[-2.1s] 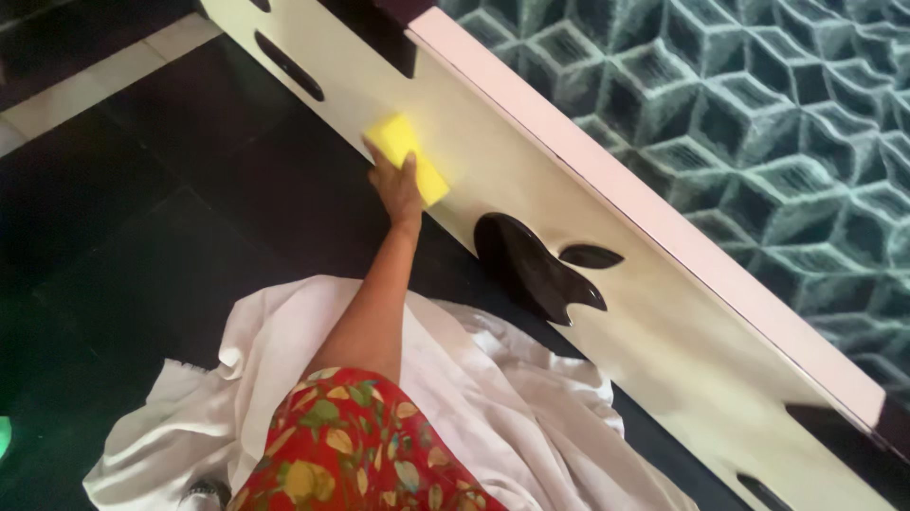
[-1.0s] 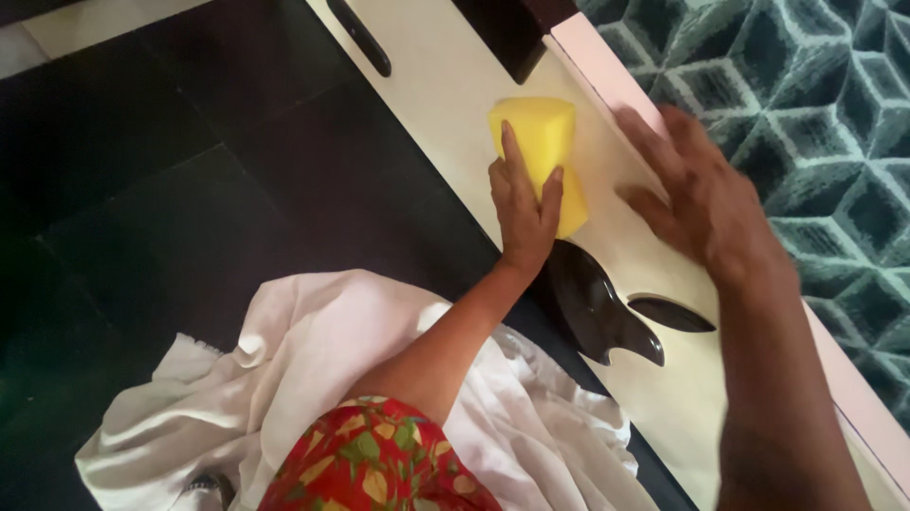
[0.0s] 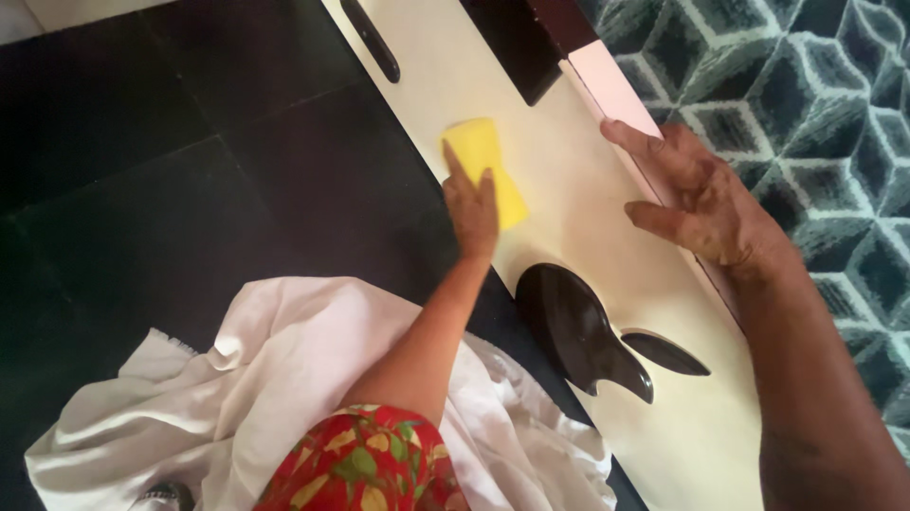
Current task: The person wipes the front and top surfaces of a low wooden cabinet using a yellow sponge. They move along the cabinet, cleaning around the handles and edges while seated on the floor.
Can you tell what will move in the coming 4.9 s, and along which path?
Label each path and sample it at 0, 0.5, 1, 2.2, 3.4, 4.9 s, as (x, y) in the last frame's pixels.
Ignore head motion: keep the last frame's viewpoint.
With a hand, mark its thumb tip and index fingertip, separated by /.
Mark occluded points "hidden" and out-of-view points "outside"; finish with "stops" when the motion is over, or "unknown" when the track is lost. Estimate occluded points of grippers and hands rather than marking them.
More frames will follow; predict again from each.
yellow sponge: (485, 173) (477, 133) (473, 122) (494, 208) (629, 232) (572, 272)
left hand: (492, 170)/(445, 140) (482, 132)/(433, 105) (476, 127)/(424, 99) (501, 212)/(455, 186) (629, 270)/(619, 210) (542, 184)/(549, 201)
right hand: (639, 219)/(613, 132) (629, 229)/(603, 142) (639, 212)/(620, 183) (627, 202)/(609, 94) (753, 109)/(742, 112) (537, 278)/(536, 246)

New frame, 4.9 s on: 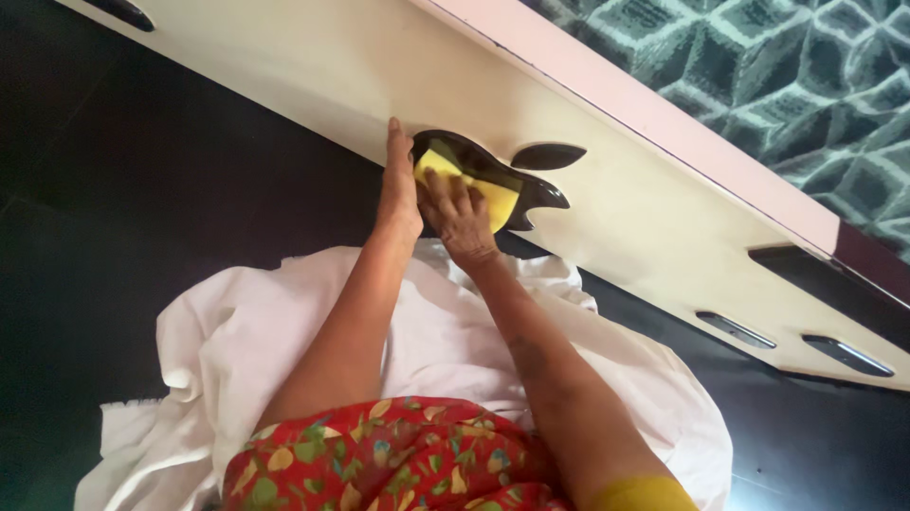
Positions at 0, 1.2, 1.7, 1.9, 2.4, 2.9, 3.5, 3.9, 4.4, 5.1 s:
yellow sponge: (466, 190) (527, 241) (574, 205) (526, 207) (526, 220) (597, 186) (648, 232) (541, 250) (565, 258) (704, 284)
left hand: (389, 127)/(415, 134) (453, 185)/(426, 166) (437, 177)/(443, 167) (434, 176)/(444, 165) (426, 175)/(425, 155) (412, 171)/(419, 153) (417, 173)/(418, 150) (421, 183)/(417, 157) (404, 191)/(394, 164) (618, 275)/(641, 227)
right hand: (439, 212)/(421, 184) (511, 250)/(498, 224) (556, 222)/(548, 193) (512, 214)/(508, 179) (513, 227)/(502, 184) (584, 196)/(586, 163) (631, 230)/(694, 238) (560, 249)/(549, 245) (583, 261)/(567, 252) (711, 276)/(730, 302)

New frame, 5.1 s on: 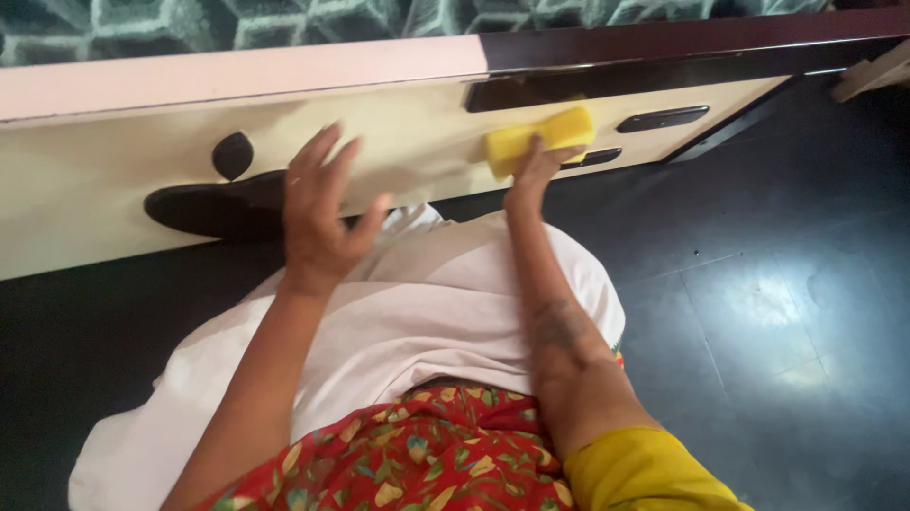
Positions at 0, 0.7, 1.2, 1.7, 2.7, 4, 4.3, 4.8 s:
yellow sponge: (540, 141) (612, 117) (605, 151) (645, 154) (518, 149) (880, 105) (811, 91) (741, 7)
left hand: (377, 196)/(352, 142) (467, 3)/(421, 36) outside/(430, 25) outside/(444, 19) outside/(419, 15) outside/(415, 17) outside/(418, 18) outside/(406, 21)
right hand: (536, 130)/(575, 140) (618, 122)/(659, 118) (618, 145)/(638, 148) (657, 146)/(680, 158) (514, 151)/(558, 123) (860, 106)/outside (789, 94)/(859, 87) (708, 74)/(745, 30)

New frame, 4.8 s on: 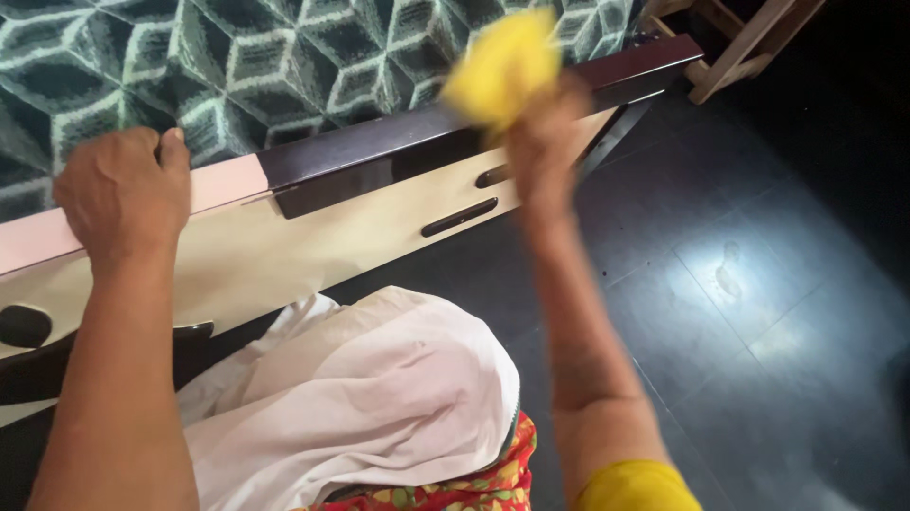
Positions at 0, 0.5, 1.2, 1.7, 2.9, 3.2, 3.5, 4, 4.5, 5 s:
yellow sponge: (503, 71) (640, 71) (5, 238) (461, 138) (409, 128) (392, 125) (394, 128) (388, 130) (379, 138) (340, 138)
left hand: (174, 140)/(155, 176) (175, 140)/(155, 169) outside outside (74, 216)/(25, 225) (212, 230)/(122, 193) (213, 225)/(126, 199) (216, 197)/(152, 196) (346, 209)/(282, 88) (340, 186)/(290, 82)
right hand: (504, 133)/(513, 92) (629, 69)/(628, 26) (53, 259)/outside (468, 168)/(428, 114) (409, 167)/(360, 98) (376, 160)/(336, 92) (375, 155)/(341, 92) (366, 163)/(337, 96) (371, 172)/(317, 105) (350, 157)/(309, 105)

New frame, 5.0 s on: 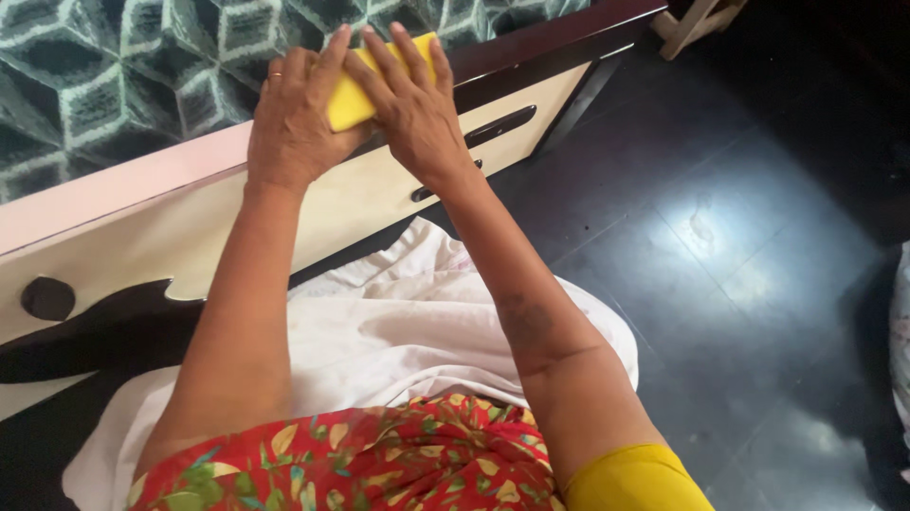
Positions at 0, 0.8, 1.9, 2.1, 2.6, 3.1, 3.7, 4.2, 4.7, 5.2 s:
yellow sponge: (381, 82) (429, 68) (512, 60) (396, 80) (243, 106) (506, 45) (544, 169) (584, 131) (473, 144) (486, 142)
left hand: (379, 131)/(340, 24) (456, 101)/(438, 25) (522, 89)/(544, 32) (421, 117)/(418, 54) (281, 145)/(244, 78) (535, 61)/(529, 22) (548, 183)/(539, 144) (380, 63)/(347, 89) (384, 57)/(345, 93) (376, 68)/(344, 91)
right hand: (386, 104)/(353, 49) (515, 233)/(520, 204) (506, 235)/(503, 216) (504, 242)/(501, 225) (493, 250)/(488, 229) (490, 229)/(488, 210) (533, 192)/(540, 157) (568, 146)/(605, 121) (455, 176)/(480, 148) (498, 154)/(505, 122)

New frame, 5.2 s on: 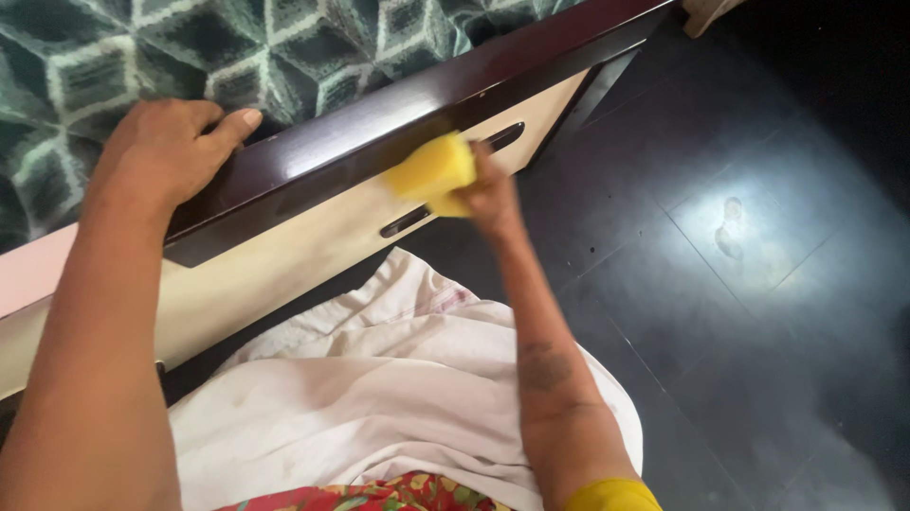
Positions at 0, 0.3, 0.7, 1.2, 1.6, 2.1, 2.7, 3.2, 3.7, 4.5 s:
yellow sponge: (434, 176) (539, 141) (510, 193) (433, 224) (357, 253) (455, 218) (438, 227) (412, 235) (529, 166) (619, 87)
left hand: (251, 113)/(221, 140) (256, 115)/(221, 143) (265, 116)/(223, 130) (260, 106)/(219, 119) (254, 111)/(214, 121) (261, 108)/(218, 124) (263, 101)/(225, 108) (264, 100)/(224, 111) (256, 102)/(220, 114) (243, 105)/(208, 124)
right hand: (449, 191)/(457, 149) (530, 153)/(543, 123) (509, 198)/(531, 188) (425, 225)/(434, 207) (383, 256)/(370, 239) (454, 221)/(478, 207) (436, 229)/(456, 215) (415, 233)/(449, 207) (535, 159)/(534, 156) (614, 95)/(644, 70)

